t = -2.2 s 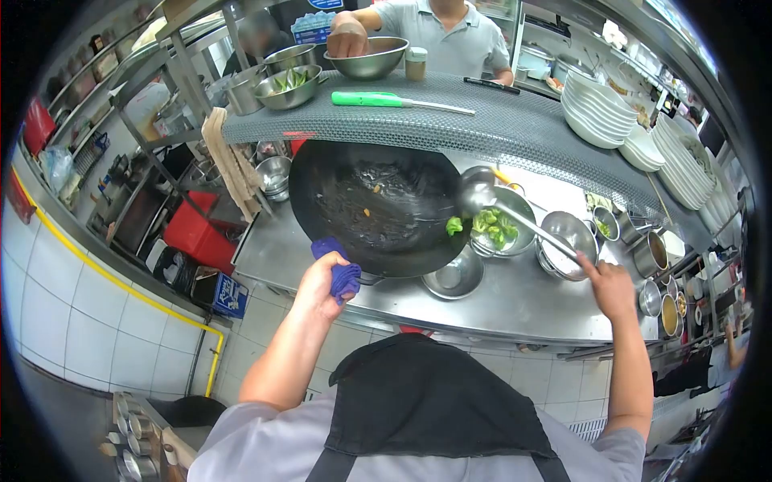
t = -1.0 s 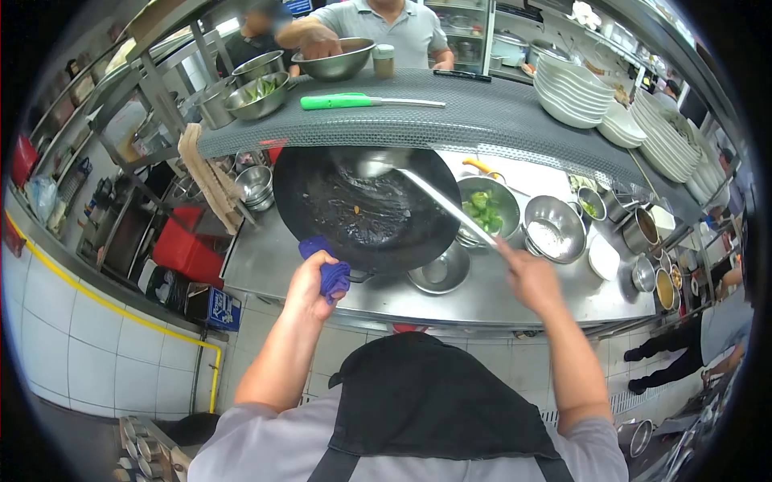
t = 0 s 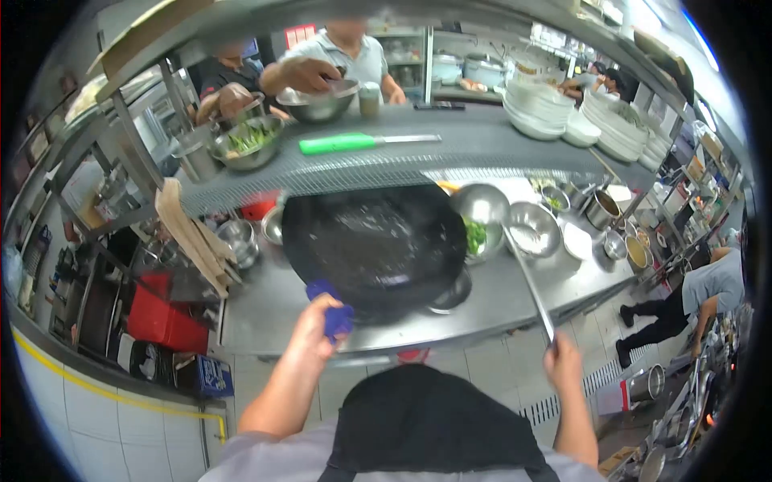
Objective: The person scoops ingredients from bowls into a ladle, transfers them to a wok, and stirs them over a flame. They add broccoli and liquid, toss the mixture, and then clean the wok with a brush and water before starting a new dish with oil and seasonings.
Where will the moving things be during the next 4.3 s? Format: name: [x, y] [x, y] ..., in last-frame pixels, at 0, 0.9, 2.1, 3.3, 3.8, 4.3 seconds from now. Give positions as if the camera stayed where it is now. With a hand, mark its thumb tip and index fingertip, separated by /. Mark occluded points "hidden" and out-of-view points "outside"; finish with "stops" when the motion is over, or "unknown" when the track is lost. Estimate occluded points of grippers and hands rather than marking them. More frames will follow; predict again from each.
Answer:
black wok: [373, 245] outside hidden hidden hidden hidden
long steel ladle with wooden handle: [514, 251] outside hidden hidden hidden hidden
blue cloth: [334, 313] [383, 471] outside outside outside outside
left hand: [337, 299]/[337, 301] outside unknown
right hand: [549, 351]/[554, 336] outside outside unknown

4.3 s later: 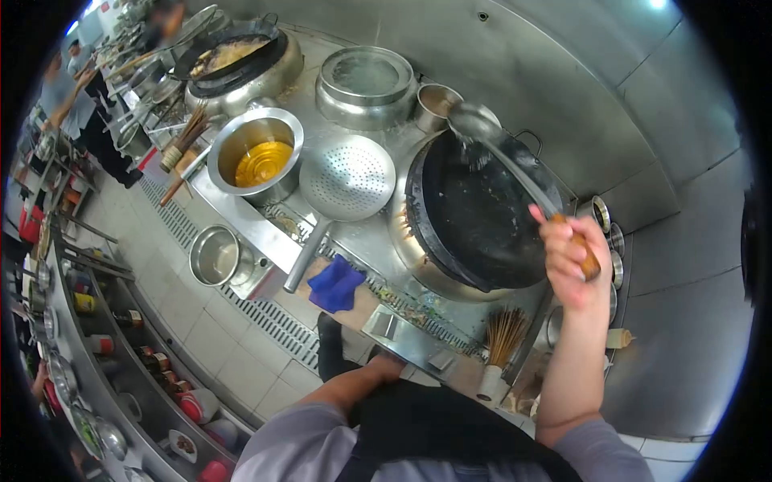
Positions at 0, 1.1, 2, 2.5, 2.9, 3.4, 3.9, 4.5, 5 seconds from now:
long steel ladle with wooden handle: [516, 172] [409, 67] [507, 167] [571, 263] [459, 256] [460, 231] [451, 264] [458, 243] [445, 239]
bamboo wok brush: [501, 347] [501, 347] [501, 347] [501, 347] [501, 347] [518, 345] [489, 238] [514, 218] [509, 228]
left hand: [401, 369]/[403, 359] [280, 443]/[276, 441] [261, 318]/[268, 322] [436, 353]/[441, 344] [442, 305]/[437, 288] [403, 278]/[393, 252] [382, 301]/[382, 275] [368, 278]/[380, 247] [353, 264]/[364, 241]
right hand: [575, 218]/[542, 209] [407, 108]/[408, 111] [550, 232]/[529, 219] [561, 345]/[571, 319] [497, 332]/[481, 312] [517, 368]/[526, 347] [515, 267]/[513, 243] [541, 241]/[535, 221] [538, 252]/[537, 231]

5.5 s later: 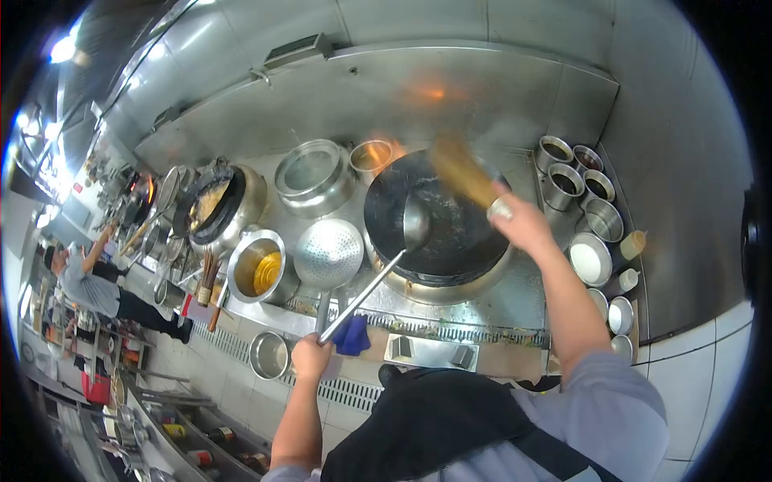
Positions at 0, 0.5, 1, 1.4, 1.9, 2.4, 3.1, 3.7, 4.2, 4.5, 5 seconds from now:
long steel ladle with wooden handle: [380, 277] [363, 248] [334, 273] [341, 308] [338, 304] [341, 302] stops
bamboo wok brush: [468, 178] [443, 224] [408, 194] [392, 197] [398, 229] [416, 246] [432, 241] [435, 219] [450, 189] [445, 253] [480, 161]
left hand: [329, 340]/[319, 345] [349, 335]/[344, 335] [330, 352]/[322, 347] [331, 371]/[326, 368] [327, 368]/[318, 351] [333, 387]/[315, 373] [340, 400]/[334, 392] [336, 408]/[330, 406] [293, 370]/[286, 373] [337, 325]/[332, 325] [444, 290]/[442, 277]
right hand: [494, 219]/[490, 186] [477, 250]/[468, 219] [425, 206]/[429, 207] [411, 203]/[418, 204] [419, 235]/[428, 230] [436, 242]/[442, 234] [454, 234]/[449, 226] [447, 222]/[453, 217] [474, 204]/[478, 204] [468, 273]/[473, 271] [503, 185]/[500, 164]

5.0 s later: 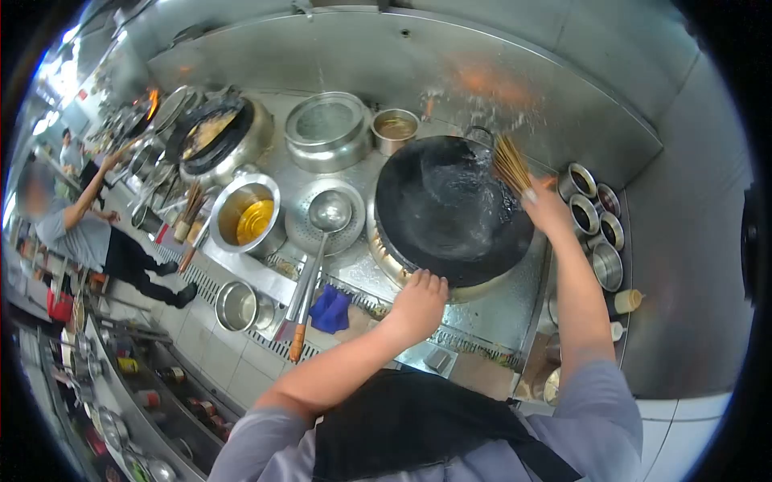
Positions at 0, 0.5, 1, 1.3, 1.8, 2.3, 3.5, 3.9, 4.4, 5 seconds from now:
black wok: [455, 208] [452, 242] [448, 213] [447, 159] [437, 231] [451, 212] [453, 211] [446, 214] stops
bamboo wok brush: [514, 169] [530, 341] [561, 335] [573, 338] [641, 256] [499, 169] [467, 193] [514, 145] [594, 197] [498, 365]
left hand: [440, 294]/[440, 279] [446, 341]/[431, 337] [455, 293]/[431, 288] [426, 194]/[405, 195] [453, 316]/[435, 310] [452, 298]/[444, 289] [446, 289]/[441, 285] [420, 308]/[435, 280] [419, 312]/[432, 282] [398, 364]/[403, 333]
right hand: [528, 201]/[531, 178] [564, 375]/[563, 333] [576, 369]/[587, 323] [581, 364]/[594, 326] [635, 275]/[629, 242] [507, 175]/[510, 173] [477, 213]/[478, 210] [512, 185]/[516, 181] [577, 231]/[595, 211] [483, 350]/[493, 323]

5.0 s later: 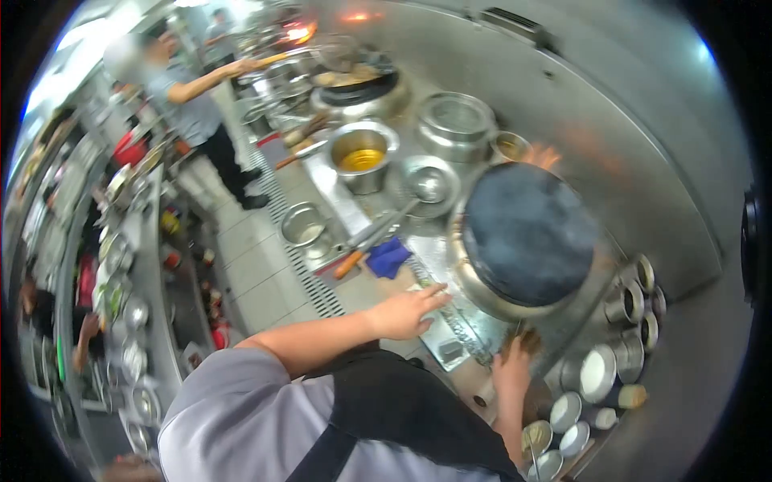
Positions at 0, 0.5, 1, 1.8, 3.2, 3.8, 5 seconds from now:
long steel ladle with wooden handle: [393, 221] [393, 221] [411, 210] [381, 163] [548, 316] [528, 309] [413, 176]
bamboo wok brush: [513, 355] hidden hidden [458, 359] [458, 359] [458, 359] hidden
small steel bowl of ginger and scallion: [145, 404] [145, 404] [145, 404] [127, 397] [297, 264] [297, 265] [242, 276]
left hand: [427, 317]/[447, 291] [288, 361]/[287, 341] [155, 420]/[162, 423] [130, 414]/[134, 412] [269, 262]/[272, 262] [268, 266]/[272, 266] [215, 286]/[218, 288]
right hand: [497, 358]/[518, 339] [359, 313]/[356, 311] [386, 229]/[377, 236] [369, 201]/[371, 202] [507, 388]/[526, 382] [481, 379]/[499, 373] [374, 216]/[368, 224]

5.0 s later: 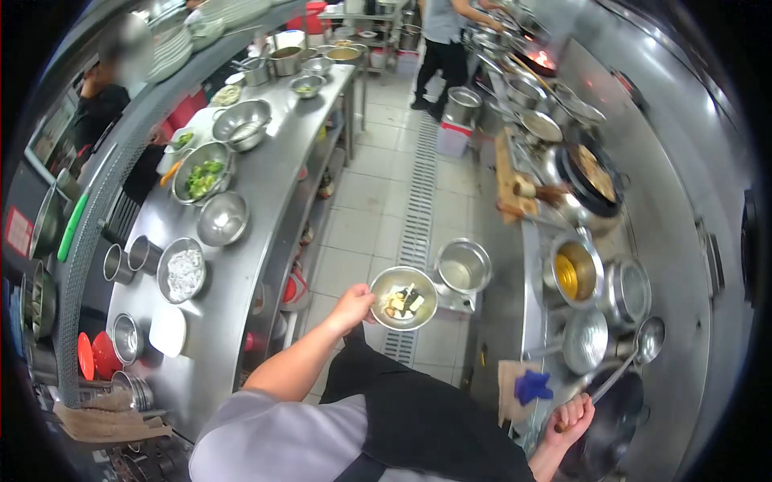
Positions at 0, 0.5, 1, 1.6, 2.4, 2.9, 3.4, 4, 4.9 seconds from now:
long steel ladle with wooden handle: [618, 374] [415, 109] [334, 47] [344, 45] [344, 49] [344, 50] [403, 71] [605, 253] [570, 479]
small steel bowl of ginger and scallion: [403, 299] [345, 213] [311, 147] [284, 105] [284, 105] [284, 105] [300, 112] [409, 202] [615, 419]
left hand: [373, 296]/[374, 299] [312, 207]/[309, 212] [298, 146]/[295, 148] [291, 70]/[296, 75] [279, 70]/[279, 72] [296, 109]/[302, 119] [296, 124]/[296, 126] [385, 203]/[388, 204] [616, 402]/[628, 401]
right hand: [591, 398]/[586, 403] [440, 165]/[440, 168] [357, 72]/[355, 72] [366, 58]/[366, 60] [369, 55]/[372, 58] [377, 60]/[376, 63] [417, 101]/[415, 103] [557, 306]/[557, 306] outside

